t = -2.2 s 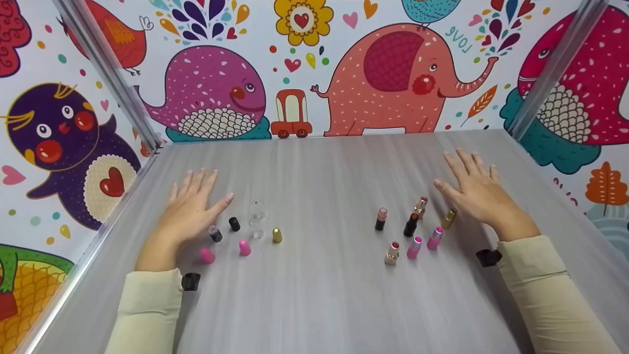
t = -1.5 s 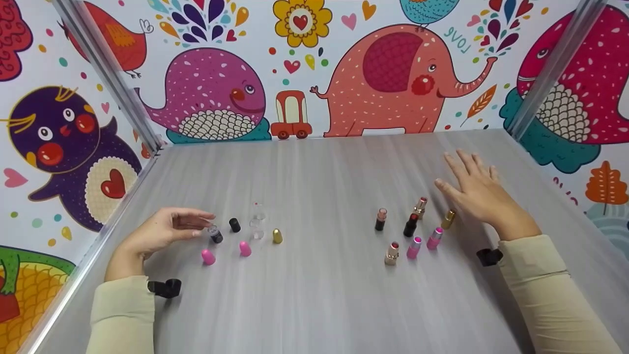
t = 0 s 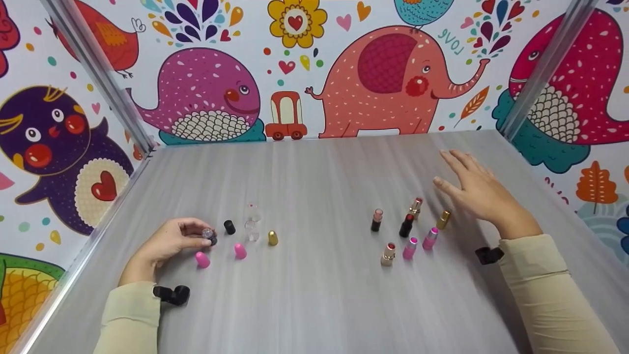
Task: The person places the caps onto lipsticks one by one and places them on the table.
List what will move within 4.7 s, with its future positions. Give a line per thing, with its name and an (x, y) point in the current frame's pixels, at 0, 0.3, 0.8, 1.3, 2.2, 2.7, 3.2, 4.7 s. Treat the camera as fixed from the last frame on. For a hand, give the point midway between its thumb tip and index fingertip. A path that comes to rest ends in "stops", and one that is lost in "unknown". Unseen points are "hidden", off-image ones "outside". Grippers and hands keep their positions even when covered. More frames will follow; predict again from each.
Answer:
red lipstick in black tube: (406, 226) (406, 226) (406, 226) (406, 226) (406, 226) (406, 225) (406, 225) (410, 214)
right hand: (436, 171) (432, 174) (414, 187) (403, 196) (405, 214) (411, 228) stops

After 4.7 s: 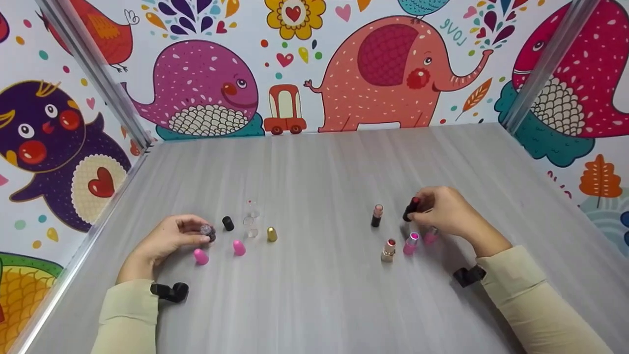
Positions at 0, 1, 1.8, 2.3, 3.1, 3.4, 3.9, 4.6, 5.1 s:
clear lipstick cap with black pattern: (207, 233) (208, 232) (206, 215) (214, 204) (259, 184) (276, 178) (296, 177) (314, 188) (316, 189)
red lipstick in black tube: (411, 209) (421, 183) (420, 181) (417, 182) (396, 190) (384, 187) (361, 191) (358, 196) (355, 200)
left hand: (209, 239) (210, 237) (207, 221) (217, 207) (260, 188) (276, 181) (298, 179) (317, 192) (320, 194)
right hand: (411, 219) (418, 192) (418, 190) (416, 192) (393, 200) (380, 197) (359, 200) (355, 207) (353, 211)

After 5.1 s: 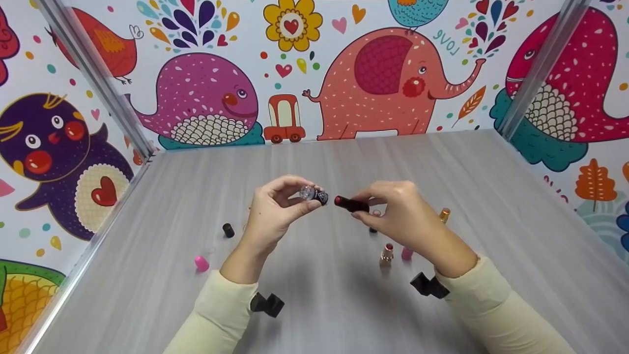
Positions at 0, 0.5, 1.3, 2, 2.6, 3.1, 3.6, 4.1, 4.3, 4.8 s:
clear lipstick cap with black pattern: (313, 195) (323, 200) (333, 208) (336, 209) (336, 209) (335, 209) (333, 205) (323, 196) (310, 189) (280, 174)
red lipstick in black tube: (352, 205) (349, 209) (350, 212) (352, 214) (352, 214) (352, 214) (348, 213) (337, 207) (323, 199) (291, 185)
left hand: (317, 199) (326, 204) (336, 212) (338, 214) (339, 214) (340, 216) (337, 210) (325, 200) (312, 190) (282, 173)

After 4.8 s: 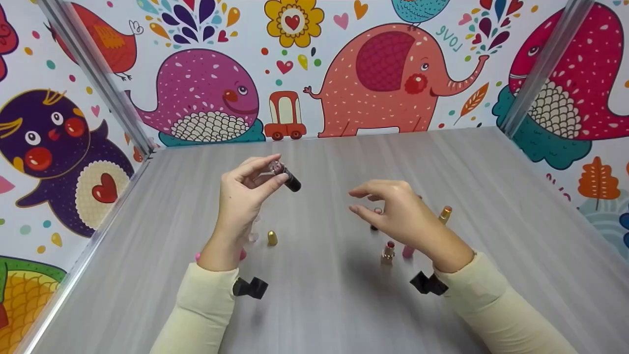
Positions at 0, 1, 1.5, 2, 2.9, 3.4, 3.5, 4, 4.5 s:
clear lipstick cap with black pattern: (281, 171) (246, 163) (230, 162) (221, 166) (221, 188) (224, 193) stops
red lipstick in black tube: (292, 183) (258, 173) (241, 172) (231, 176) (228, 198) (229, 203) stops
left hand: (283, 170) (248, 162) (231, 162) (223, 167) (222, 189) (225, 196) stops
right hand: (348, 210) (401, 186) (433, 197) (440, 214) (442, 223) stops

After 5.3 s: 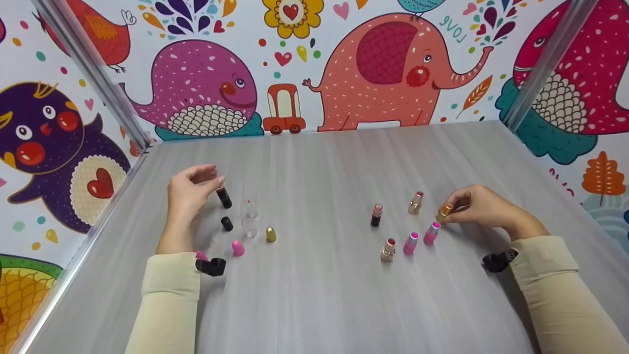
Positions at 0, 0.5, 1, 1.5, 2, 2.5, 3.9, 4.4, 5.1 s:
gold bullet-shaped cap: (270, 234) (270, 234) (270, 234) (271, 235) (276, 236) (279, 237) (289, 231) (285, 226) (290, 204)
gold lipstick tube: (444, 212) (444, 212) (444, 212) (444, 212) (444, 212) (443, 213) (445, 209) (445, 191) (433, 185)
left hand: (219, 176) (254, 184) (268, 226) (269, 235) (277, 240) (281, 243) (290, 236) (288, 230) (293, 209)
right hand: (441, 222) (442, 222) (440, 223) (441, 222) (441, 222) (440, 222) (443, 218) (442, 197) (427, 192)

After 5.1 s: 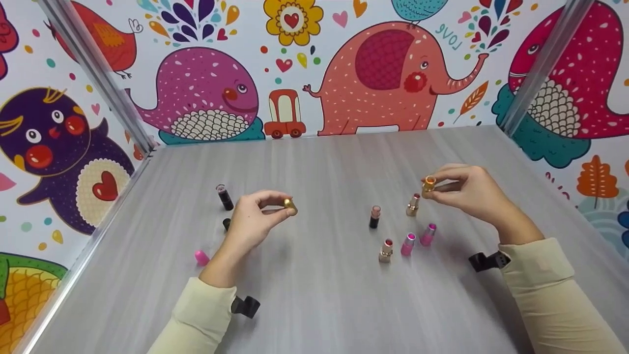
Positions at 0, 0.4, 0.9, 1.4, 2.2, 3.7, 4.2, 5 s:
gold bullet-shaped cap: (290, 206) (295, 195) (301, 201) (308, 202) (325, 213) (333, 221) stops
gold lipstick tube: (429, 187) (418, 191) (400, 201) (377, 211) (352, 225) (345, 226) stops
left hand: (293, 210) (297, 201) (303, 205) (310, 206) (327, 218) (336, 226) stops
right hand: (423, 194) (414, 199) (397, 211) (375, 221) (349, 234) (339, 234) stops

